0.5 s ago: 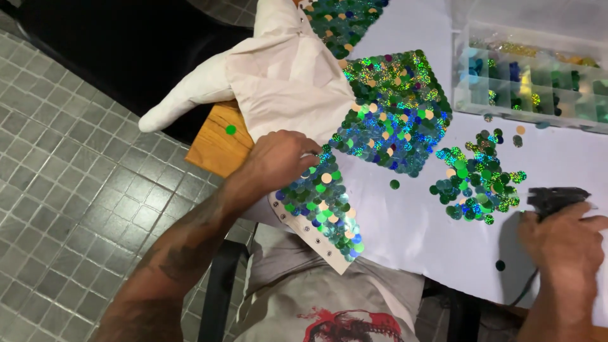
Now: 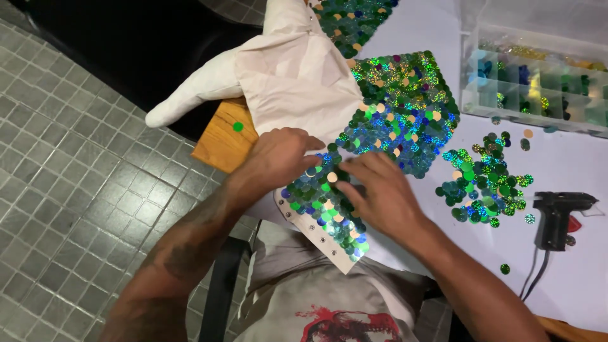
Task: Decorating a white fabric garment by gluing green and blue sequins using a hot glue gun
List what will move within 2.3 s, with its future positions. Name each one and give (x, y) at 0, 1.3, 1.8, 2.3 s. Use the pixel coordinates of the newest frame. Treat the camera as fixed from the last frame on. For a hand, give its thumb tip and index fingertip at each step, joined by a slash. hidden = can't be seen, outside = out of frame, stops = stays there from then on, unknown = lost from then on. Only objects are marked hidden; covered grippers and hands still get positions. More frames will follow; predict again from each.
left hand: (318, 158)/(322, 149) (447, 191)/(461, 191) (452, 178)/(505, 153) (467, 191)/(488, 169)
right hand: (339, 185)/(338, 166) (500, 205)/(509, 207) (549, 282)/(556, 298) (441, 315)/(439, 324)

